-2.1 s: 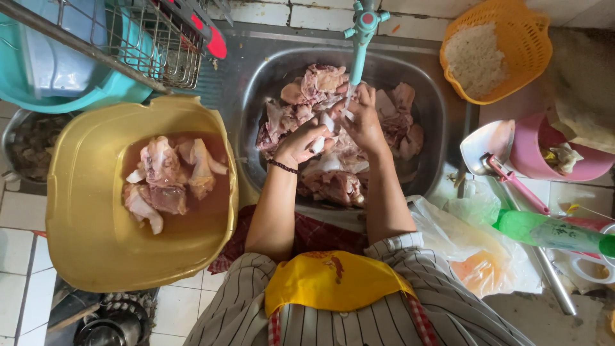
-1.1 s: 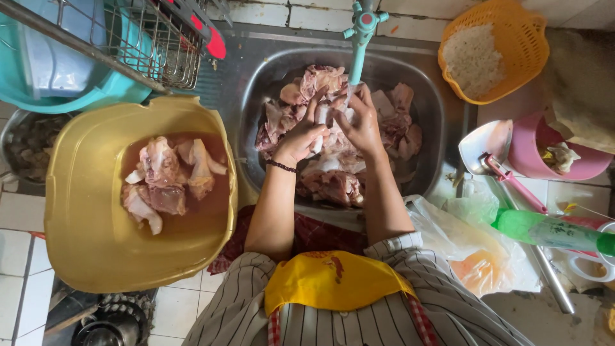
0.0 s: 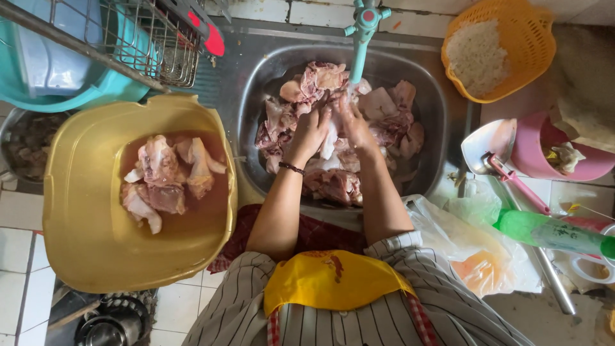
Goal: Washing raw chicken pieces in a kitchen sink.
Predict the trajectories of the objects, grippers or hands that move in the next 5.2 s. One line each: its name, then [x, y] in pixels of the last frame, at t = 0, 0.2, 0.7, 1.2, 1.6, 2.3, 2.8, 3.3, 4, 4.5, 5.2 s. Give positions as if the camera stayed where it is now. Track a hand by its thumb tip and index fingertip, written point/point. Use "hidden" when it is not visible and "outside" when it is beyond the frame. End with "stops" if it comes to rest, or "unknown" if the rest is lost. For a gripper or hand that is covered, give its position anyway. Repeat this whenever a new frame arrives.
raw chicken drumstick: [331, 133] [331, 129] [345, 128] [340, 134] [339, 135] [338, 136] [341, 136] [340, 139] [344, 141] [342, 138] [334, 131]
left hand: [332, 112]/[331, 102] [324, 104]/[333, 91] [344, 124]/[333, 105] [341, 122]/[339, 113] [344, 121]/[341, 117] [339, 127]/[335, 127] [344, 127]/[345, 122] [338, 124]/[334, 125] [346, 128]/[342, 122] [341, 119]/[349, 117] [349, 130]/[339, 98]
right hand: [338, 102]/[342, 109] [325, 128]/[334, 98] [355, 90]/[346, 98] [353, 94]/[344, 99] [352, 93]/[347, 104] [350, 98]/[345, 111] [356, 96]/[351, 111] [351, 100]/[347, 113] [347, 111]/[341, 122] [350, 109]/[340, 108] [325, 110]/[331, 101]

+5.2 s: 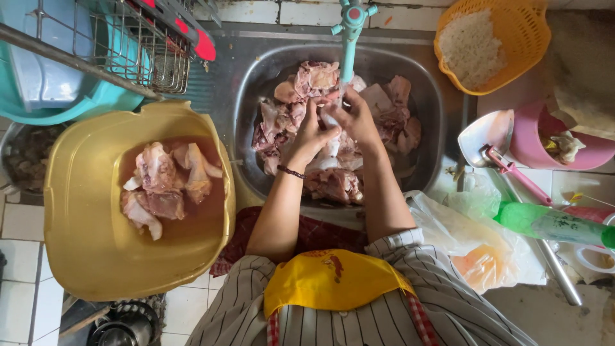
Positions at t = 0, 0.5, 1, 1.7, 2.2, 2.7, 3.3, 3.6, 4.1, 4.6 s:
raw chicken drumstick: [331, 128] [335, 120] [333, 120] [324, 117] [326, 117] [320, 119] [324, 121] stops
left hand: [345, 126]/[334, 94] [342, 133]/[342, 96] [342, 132]/[343, 87] [330, 128]/[336, 96] [334, 131]/[337, 96] [328, 135]/[334, 94] [326, 139]/[333, 98] [327, 133]/[334, 96] [327, 136]/[333, 94] [329, 141]/[329, 105]
right hand: [321, 107]/[326, 98] [345, 93]/[346, 94] [345, 101]/[345, 102] [347, 106]/[349, 98] [336, 107]/[340, 108] [330, 110]/[335, 110] [329, 106]/[343, 107] [319, 118]/[329, 111] [331, 113]/[344, 113] [338, 111]/[345, 104]

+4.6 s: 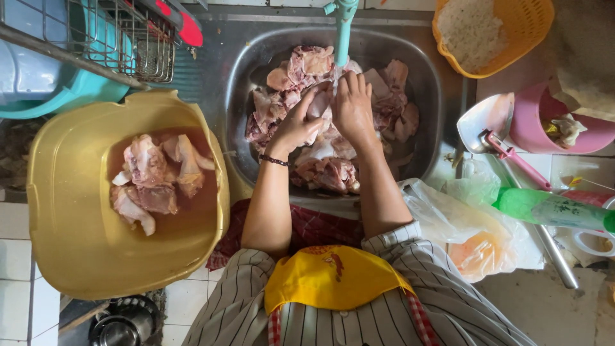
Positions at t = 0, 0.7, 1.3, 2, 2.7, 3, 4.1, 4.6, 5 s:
raw chicken drumstick: [318, 107] [318, 113] [318, 113] [320, 106] [323, 110] [309, 95] [312, 82] [281, 88] [169, 120]
left hand: [322, 129]/[322, 90] [318, 127]/[322, 93] [315, 125]/[319, 92] [316, 127]/[321, 89] [321, 123]/[321, 103] [309, 91]/[310, 106] [309, 79]/[306, 78] [297, 87]/[284, 73] [180, 104]/[157, 113]
right hand: [331, 97]/[338, 89] [337, 92]/[343, 90] [328, 98]/[340, 99] [325, 102]/[329, 98] [342, 71]/[334, 86] [299, 101]/[307, 75] [329, 77]/[319, 93] [301, 110]/[309, 108] [281, 131]/[279, 132]

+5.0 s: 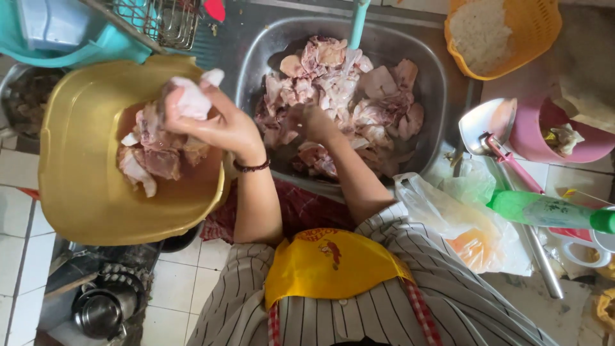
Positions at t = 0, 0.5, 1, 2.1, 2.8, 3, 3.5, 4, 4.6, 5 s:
raw chicken drumstick: [194, 98] [191, 168] stops
raw chicken thigh piece: hidden [310, 96] [350, 87] [355, 99] [349, 89] [352, 89] [351, 88] [363, 86] [359, 87] [356, 87]
left hand: [203, 83]/[180, 89] [286, 48]/[290, 37] [339, 73]/[342, 80] [346, 109]/[353, 96] [361, 94]/[351, 83] [356, 93]/[354, 81] [363, 101]/[349, 86] [343, 87]/[347, 80] [352, 89]/[346, 83] [335, 73]/[339, 82]
right hand: [292, 124]/[290, 125] [312, 88]/[310, 87] [370, 64]/[355, 63] [371, 70]/[365, 77] [370, 66]/[366, 71] [372, 61]/[360, 66] [374, 64]/[363, 69] [386, 61]/[369, 69] [380, 72]/[366, 77] [375, 64]/[362, 70]

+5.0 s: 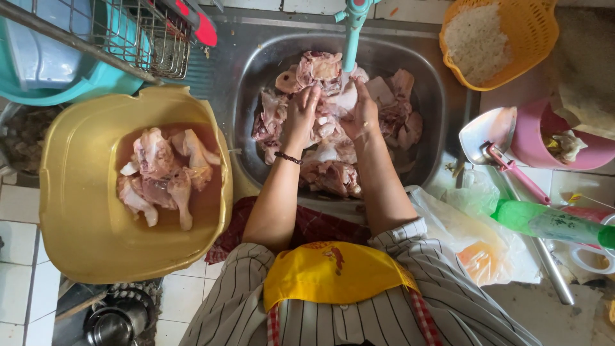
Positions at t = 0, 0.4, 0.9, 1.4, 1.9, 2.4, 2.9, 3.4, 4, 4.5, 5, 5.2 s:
raw chicken thigh piece: [342, 100] [342, 102] [341, 98] [321, 102] [177, 126] [200, 171] stops
raw chicken wing: hidden hidden hidden hidden hidden [319, 101] [326, 102] [328, 102] [338, 116] [343, 108] [345, 107] [337, 114]
left hand: [318, 89]/[324, 97] [326, 93]/[325, 105] [318, 94]/[321, 97] [314, 87]/[315, 84] [191, 99]/[151, 110] [301, 89]/[304, 82] [310, 91]/[312, 83] [324, 95]/[328, 90] [336, 102]/[337, 106] [342, 105]/[341, 103] [352, 126]/[341, 105] [324, 98]/[325, 114]
right hand: [359, 77]/[347, 83] [361, 76]/[346, 86] [360, 76]/[346, 81] [315, 97]/[316, 92] [305, 132]/[299, 134] [317, 114]/[324, 95] [320, 104]/[324, 101] [321, 91]/[328, 108] [348, 78]/[338, 95] [358, 74]/[342, 89] stops

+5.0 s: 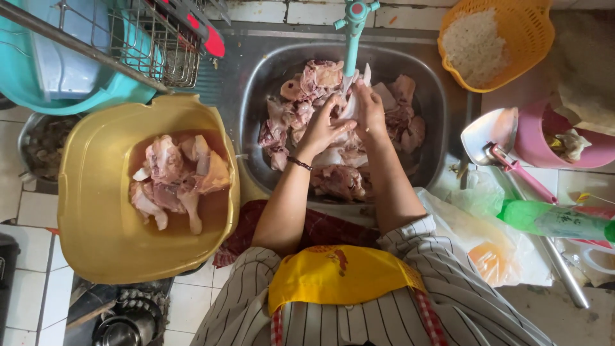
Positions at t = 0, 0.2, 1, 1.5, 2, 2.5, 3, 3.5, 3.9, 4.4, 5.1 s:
raw chicken wing: [350, 110] [343, 116] [352, 114] [346, 117] [359, 112] [360, 109] [328, 100] [332, 95] [325, 92] stops
left hand: [357, 127]/[346, 107] [329, 100]/[331, 116] [349, 105]/[346, 112] [341, 100]/[341, 104] [351, 111]/[347, 115] [336, 104]/[340, 109] [320, 94]/[318, 85] [338, 112]/[327, 87] [331, 110]/[321, 85] stops
right hand: [359, 77]/[349, 90] [360, 73]/[348, 88] [371, 76]/[356, 83] [351, 80]/[342, 90] [389, 73]/[371, 75] [394, 76]/[378, 75] [332, 90]/[334, 99] [351, 84]/[345, 92] [361, 80]/[351, 94] [324, 99]/[328, 97] [345, 93]/[350, 96]

